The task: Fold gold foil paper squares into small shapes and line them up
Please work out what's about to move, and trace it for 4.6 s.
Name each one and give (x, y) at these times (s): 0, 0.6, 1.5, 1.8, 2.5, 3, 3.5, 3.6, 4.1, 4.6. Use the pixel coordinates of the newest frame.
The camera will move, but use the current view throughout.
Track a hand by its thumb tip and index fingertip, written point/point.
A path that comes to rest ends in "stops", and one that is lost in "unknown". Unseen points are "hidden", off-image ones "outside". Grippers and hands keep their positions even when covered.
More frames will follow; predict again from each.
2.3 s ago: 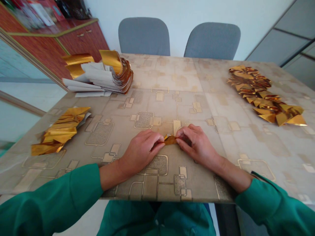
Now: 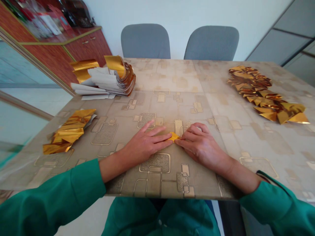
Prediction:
small folded gold foil piece: (174, 137) (173, 137) (171, 138) (170, 137) (174, 138) (174, 138) (174, 133) (174, 134) (173, 128) (174, 133)
left hand: (162, 146)/(172, 142) (166, 143)/(169, 142) (161, 152)/(168, 142) (165, 152)/(172, 141) (168, 151)/(170, 142) (165, 142)/(169, 140) (168, 132)/(172, 131) (168, 133)/(171, 130) (172, 124)/(172, 122) (171, 130)/(173, 133)
right hand: (179, 144)/(176, 144) (177, 138)/(174, 137) (176, 138)/(173, 135) (174, 138)/(172, 136) (179, 140)/(177, 138) (180, 143)/(184, 144) (181, 134)/(180, 137) (182, 135)/(181, 138) (181, 126)/(180, 129) (176, 131)/(178, 135)

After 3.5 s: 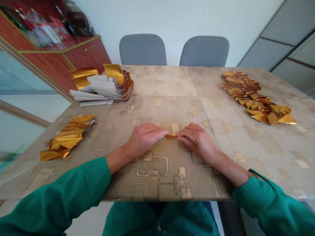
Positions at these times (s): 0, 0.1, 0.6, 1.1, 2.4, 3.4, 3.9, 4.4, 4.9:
small folded gold foil piece: (171, 136) (170, 137) (169, 131) (171, 136) (168, 130) (170, 131) (168, 133) (170, 135) (171, 135)
left hand: (165, 135)/(168, 134) (165, 136)/(168, 134) (168, 128)/(168, 126) (168, 133)/(170, 136) (169, 129)/(163, 133) (170, 136)/(170, 129) (170, 135)/(168, 130) (167, 137)/(165, 135) (166, 138)/(166, 136)
right hand: (177, 137)/(177, 140) (178, 138)/(177, 141) (177, 129)/(176, 132) (173, 134)/(175, 138) (170, 137)/(170, 137) (175, 135)/(171, 129) (175, 135)/(173, 128) (177, 136)/(174, 127) (177, 137)/(174, 127)

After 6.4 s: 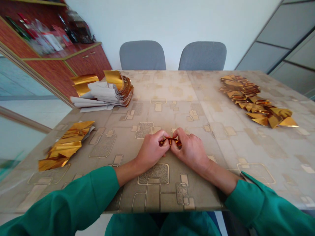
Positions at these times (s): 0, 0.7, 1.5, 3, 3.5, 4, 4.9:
small folded gold foil piece: (170, 140) (172, 142) (173, 140) (219, 100) (224, 89) (222, 91) (217, 94)
left hand: (168, 142)/(170, 143) (168, 143)/(171, 141) (169, 141)/(171, 135) (166, 143)/(171, 136) (167, 141)/(172, 142) (167, 142)/(172, 143) (88, 130)/(79, 126)
right hand: (174, 141)/(174, 138) (177, 141)/(175, 136) (178, 139)/(176, 135) (220, 100)/(221, 100) (227, 94)/(227, 95) unknown

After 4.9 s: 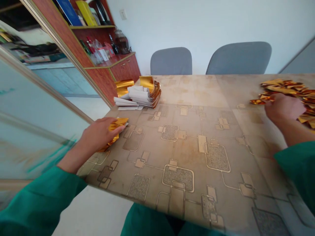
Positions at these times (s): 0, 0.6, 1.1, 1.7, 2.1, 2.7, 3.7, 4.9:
gold foil sheet with white back: (117, 125) (119, 125) (146, 138) (199, 162) (203, 165) (200, 157) (203, 159) (204, 159)
left hand: (124, 126)/(118, 121) (123, 133)/(115, 133) unknown
right hand: (267, 105)/(272, 99) (230, 119)/(225, 119) (212, 137)/(207, 131) (214, 171)/(207, 171) (217, 172)/(213, 174) (208, 157)/(214, 161) (212, 152)/(212, 151) (214, 153)/(209, 152)

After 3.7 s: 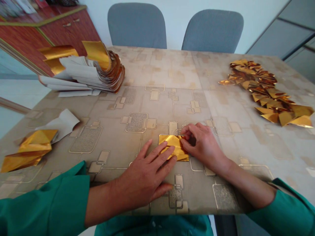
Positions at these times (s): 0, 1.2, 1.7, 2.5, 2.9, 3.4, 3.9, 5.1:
gold foil sheet with white back: (174, 147) (174, 147) (174, 147) (172, 146) (172, 145) (173, 145) (174, 143) (175, 137)
left hand: (173, 187)/(176, 161) (172, 170)/(176, 158) (168, 168)/(174, 158) (166, 160)/(172, 151) (169, 167)/(175, 153) (162, 178)/(172, 156) (163, 160)/(164, 151) (167, 138)/(169, 130)
right hand: (183, 138)/(182, 137) (184, 139)/(180, 139) (185, 141)/(179, 141) (180, 146)/(178, 141) (179, 147)/(179, 148) (181, 162)/(182, 162) (180, 156)/(182, 159) (181, 137)/(184, 137)

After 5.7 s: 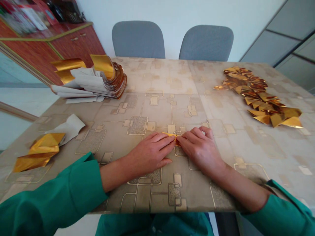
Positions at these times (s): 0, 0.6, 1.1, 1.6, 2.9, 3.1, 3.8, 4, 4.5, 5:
gold foil sheet with white back: (174, 138) (172, 138) (174, 140) (175, 139) (175, 141) (174, 141) (173, 133) (177, 134) (174, 135) (174, 131)
left hand: (171, 160)/(176, 144) (165, 160)/(168, 144) (166, 145)/(168, 145) (169, 142)/(172, 135) (167, 149)/(168, 148) (169, 152)/(167, 148) (167, 139)/(169, 135) (169, 143)/(171, 139) (165, 146)/(171, 141) (169, 141)/(170, 133)
right hand: (180, 142)/(179, 140) (181, 141)/(181, 141) (187, 139)/(185, 138) (178, 140)/(180, 139) (180, 139)/(179, 130) (180, 140)/(178, 135) (178, 135)/(177, 132) (178, 135)/(178, 130) (186, 133)/(184, 131) (183, 137)/(182, 135)

